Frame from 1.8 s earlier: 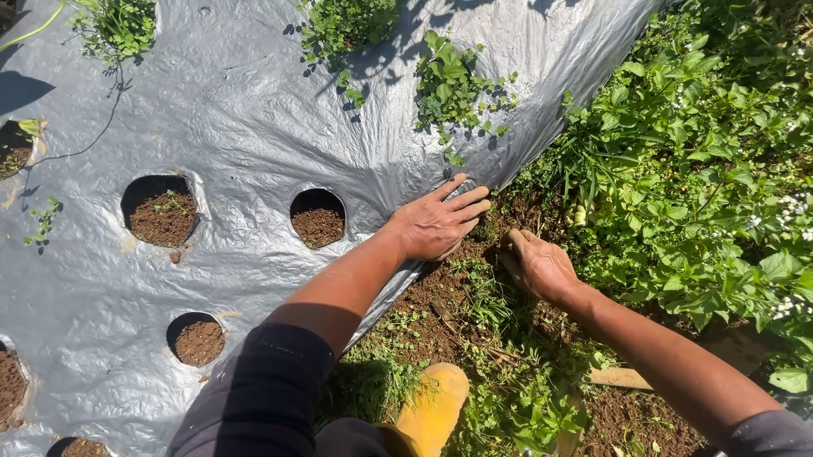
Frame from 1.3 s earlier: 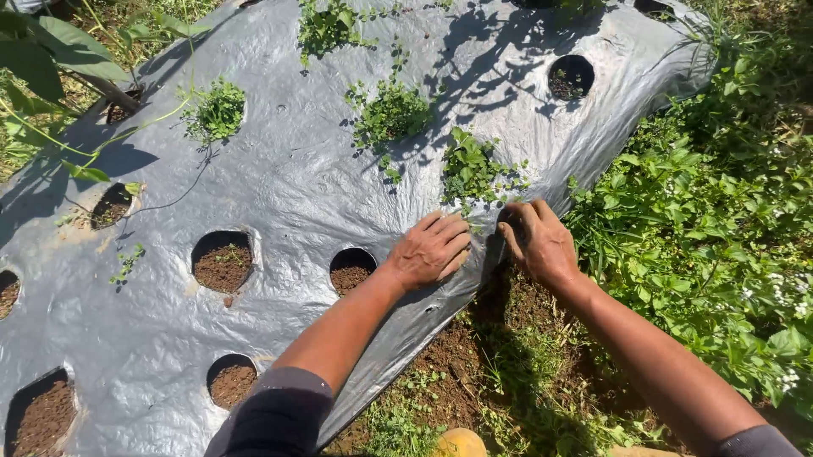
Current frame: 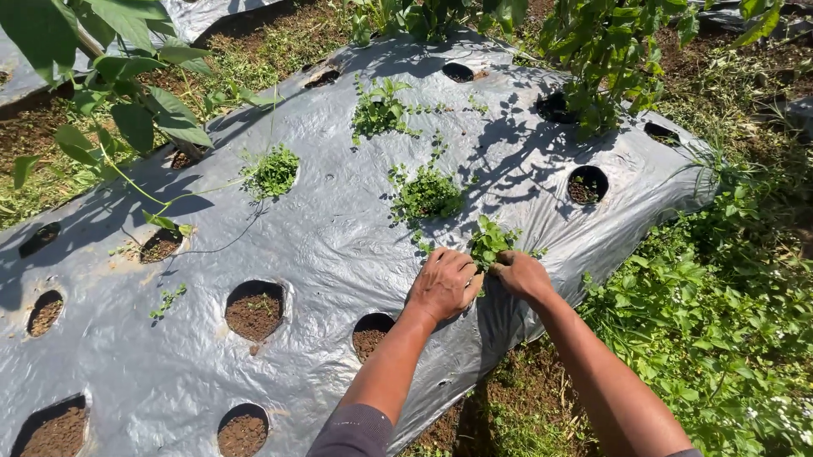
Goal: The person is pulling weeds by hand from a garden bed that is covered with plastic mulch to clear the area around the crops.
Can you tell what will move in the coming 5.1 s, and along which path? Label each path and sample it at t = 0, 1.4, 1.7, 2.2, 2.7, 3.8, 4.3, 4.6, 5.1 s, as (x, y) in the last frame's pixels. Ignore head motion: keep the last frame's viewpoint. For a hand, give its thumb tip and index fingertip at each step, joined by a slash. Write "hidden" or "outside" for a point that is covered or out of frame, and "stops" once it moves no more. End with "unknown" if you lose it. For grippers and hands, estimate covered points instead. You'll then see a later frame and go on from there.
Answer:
right hand: (490, 264)/(496, 259) (490, 282)/(492, 253) (497, 285)/(494, 269) (490, 277)/(490, 276) (526, 249)/(525, 250) (499, 254)/(501, 255) (493, 274)/(507, 259) (493, 265)/(498, 229) (500, 247)/(503, 237)

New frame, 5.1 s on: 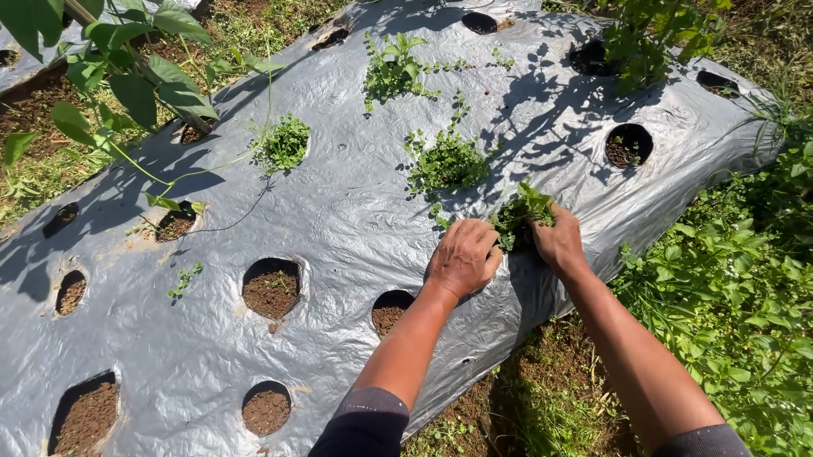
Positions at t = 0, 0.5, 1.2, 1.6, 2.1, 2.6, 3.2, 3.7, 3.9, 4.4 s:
leafy green weed clump: (522, 215) (510, 234) (508, 222) (548, 213) (547, 230) hidden hidden hidden hidden hidden
left hand: (496, 245)/(496, 239) (493, 247)/(492, 240) (487, 244)/(491, 241) (487, 241)/(493, 236) (486, 242)/(495, 238) (487, 240)/(496, 237) (488, 240)/(497, 236) (491, 241)/(498, 235) (496, 241)/(500, 231) (471, 221)/(454, 206)
right hand: (528, 221)/(531, 210) (517, 258)/(509, 220) (517, 249)/(523, 237) (543, 238)/(552, 227) (547, 261)/(556, 253) (534, 269)/(529, 261) (526, 271)/(525, 280) (546, 275)/(539, 243) (548, 280)/(539, 247) (553, 280)/(542, 261)

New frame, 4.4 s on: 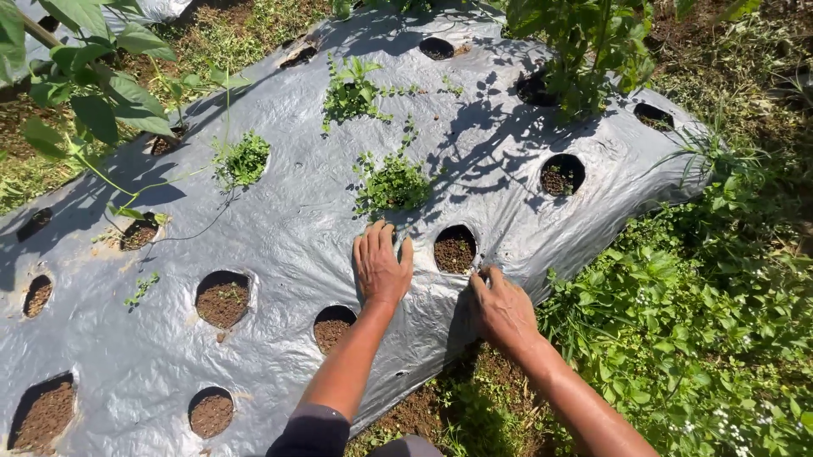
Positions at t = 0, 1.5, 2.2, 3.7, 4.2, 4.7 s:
small-leaved bushy weed clump: (391, 184) (389, 181) (395, 193) (408, 198) (404, 204) (385, 192)
right hand: (483, 301)/(474, 282) (399, 200)/(408, 192) (411, 225)/(412, 209) (426, 193)/(436, 202) (433, 208)/(444, 192) (404, 183)/(383, 196)

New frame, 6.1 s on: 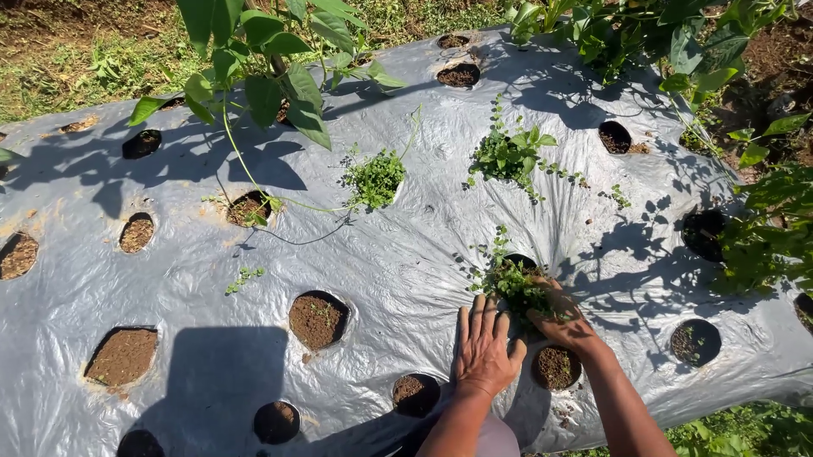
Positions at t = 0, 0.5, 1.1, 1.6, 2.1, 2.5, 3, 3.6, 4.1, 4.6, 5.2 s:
small-leaved bushy weed clump: (512, 282) (505, 287) (503, 275) (512, 269) (496, 264) (526, 272) (494, 277) (526, 275) (525, 285) (559, 361) hidden
left hand: (520, 341)/(506, 317) (523, 337)/(505, 319) (522, 337)/(508, 323) (523, 338)/(510, 326) (500, 340)/(505, 328) (519, 340)/(508, 328) (504, 351)/(507, 323) (519, 342)/(509, 321) (517, 344)/(508, 318) (531, 346)/(514, 327) (543, 368)/(525, 327)
right hand: (532, 293)/(542, 268) (518, 303)/(513, 278) (523, 294)/(521, 277) (535, 269)/(553, 254) (494, 283)/(498, 263) (524, 292)/(524, 273) (507, 282)/(509, 263) (518, 289)/(536, 280) (528, 303)/(537, 285) (554, 381)/(579, 361) outside

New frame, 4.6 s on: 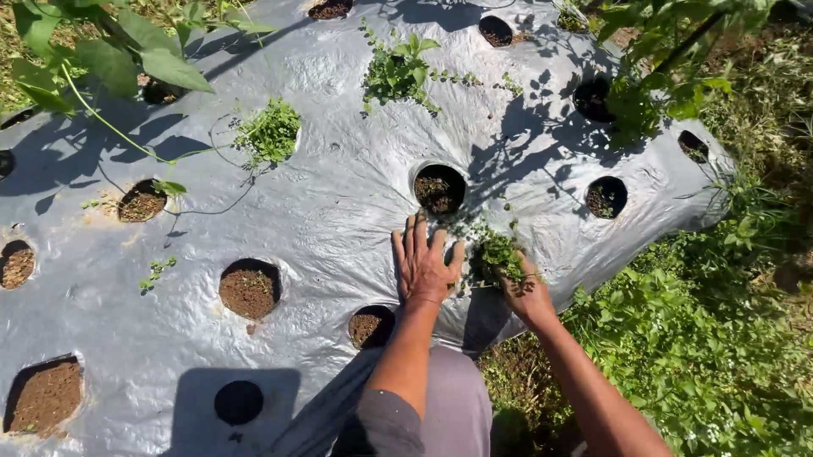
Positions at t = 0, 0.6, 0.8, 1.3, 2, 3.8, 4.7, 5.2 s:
left hand: (460, 244)/(442, 234) (473, 258)/(452, 230) (475, 272)/(453, 233) (472, 289)/(459, 241) (481, 292)/(472, 236) (403, 160)/(375, 133) (406, 163)/(374, 129) (405, 161)/(371, 125)
right hand: (495, 273)/(514, 250) (512, 375)/(503, 349) (503, 316)/(513, 267) (496, 308)/(518, 297) (494, 311)/(528, 295) (443, 214)/(439, 214) (418, 81)/(417, 85) (413, 90)/(412, 78)

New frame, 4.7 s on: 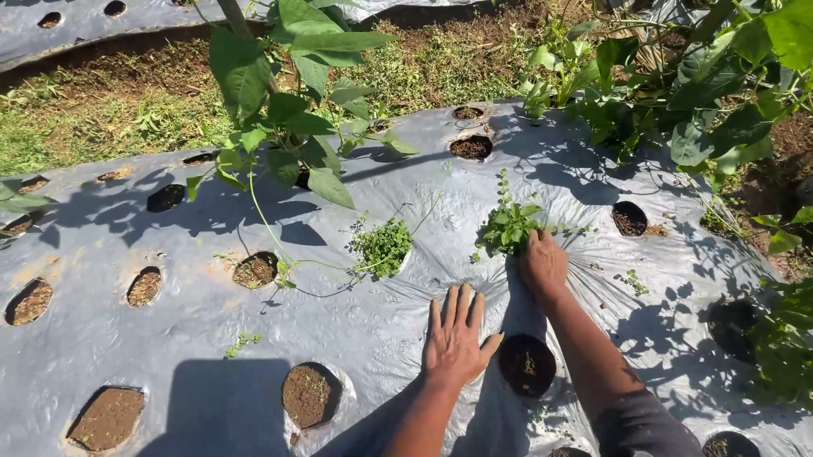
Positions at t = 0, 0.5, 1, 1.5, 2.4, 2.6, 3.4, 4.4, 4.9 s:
broad-leaved weed clump with trailing stems: (509, 226) (509, 228) (505, 229) (516, 227) (507, 226) (508, 223) (513, 224) (520, 227) (495, 235)
right hand: (535, 243)/(532, 245) (528, 253)/(530, 241) (507, 247)/(522, 235) (523, 246)/(532, 266) (523, 243)/(523, 227) (521, 244)/(527, 246) (525, 241)/(535, 234) (533, 255)/(535, 259) (496, 253)/(504, 236)

